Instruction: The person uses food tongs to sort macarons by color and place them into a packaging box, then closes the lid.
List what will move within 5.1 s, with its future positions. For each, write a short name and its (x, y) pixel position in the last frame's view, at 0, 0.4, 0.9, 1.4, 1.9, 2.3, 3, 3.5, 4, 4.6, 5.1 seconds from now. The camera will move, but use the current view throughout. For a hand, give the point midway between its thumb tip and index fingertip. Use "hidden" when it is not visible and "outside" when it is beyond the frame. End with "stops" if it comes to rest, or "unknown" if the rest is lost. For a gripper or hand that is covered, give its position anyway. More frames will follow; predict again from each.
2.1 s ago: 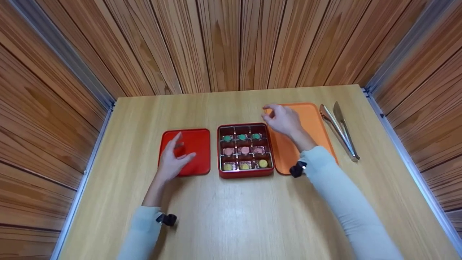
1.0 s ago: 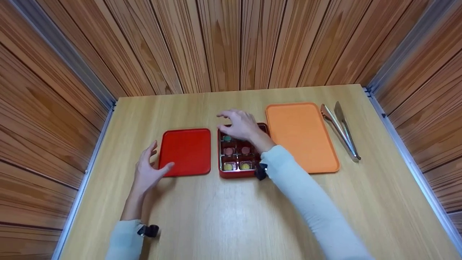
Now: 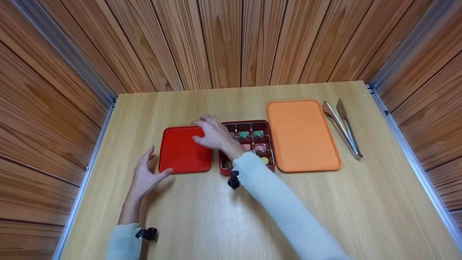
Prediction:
left hand: (165, 157) (168, 159) (173, 160) (170, 163) (171, 164) (171, 164) (169, 164) (168, 165) (167, 164) (172, 159) (181, 158)
right hand: (196, 131) (190, 136) (191, 139) (195, 142) (198, 145) (200, 146) (200, 139) (195, 137) (194, 136) (198, 131) (205, 127)

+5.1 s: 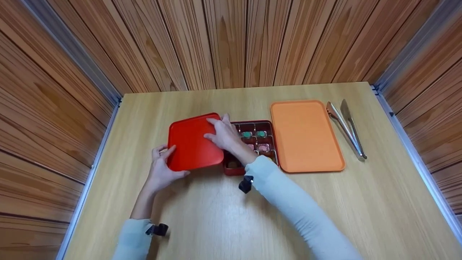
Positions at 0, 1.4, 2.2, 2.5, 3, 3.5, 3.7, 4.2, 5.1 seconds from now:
red square box lid: (196, 142) (235, 135) (243, 131) (244, 130) (246, 127) (247, 124) (248, 125) (248, 123) (248, 129)
left hand: (185, 158) (224, 148) (223, 137) (221, 132) (223, 129) stops
right hand: (209, 127) (250, 121) (258, 116) (258, 114) (263, 110) (269, 106) (270, 108) (271, 118) (274, 124)

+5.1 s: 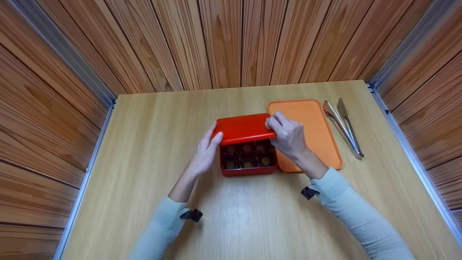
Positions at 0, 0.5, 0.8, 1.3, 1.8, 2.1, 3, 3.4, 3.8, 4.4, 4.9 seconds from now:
red square box lid: (245, 129) (243, 128) (241, 123) (239, 123) (238, 125) (239, 127) (244, 138) (245, 140) (247, 143) stops
left hand: (222, 128) (227, 131) (227, 131) (227, 130) (228, 131) (228, 131) (234, 141) (234, 142) (234, 141) (236, 145) (235, 138)
right hand: (271, 125) (269, 127) (266, 124) (261, 126) (256, 134) (255, 137) (258, 150) (258, 151) (259, 154) (262, 152) (261, 135)

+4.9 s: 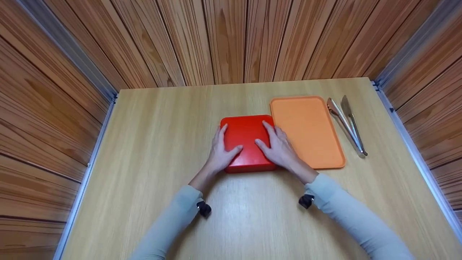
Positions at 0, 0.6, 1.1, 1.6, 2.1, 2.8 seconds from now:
right hand: (264, 132) (262, 132) (260, 124) (261, 123) (261, 123) (262, 129)

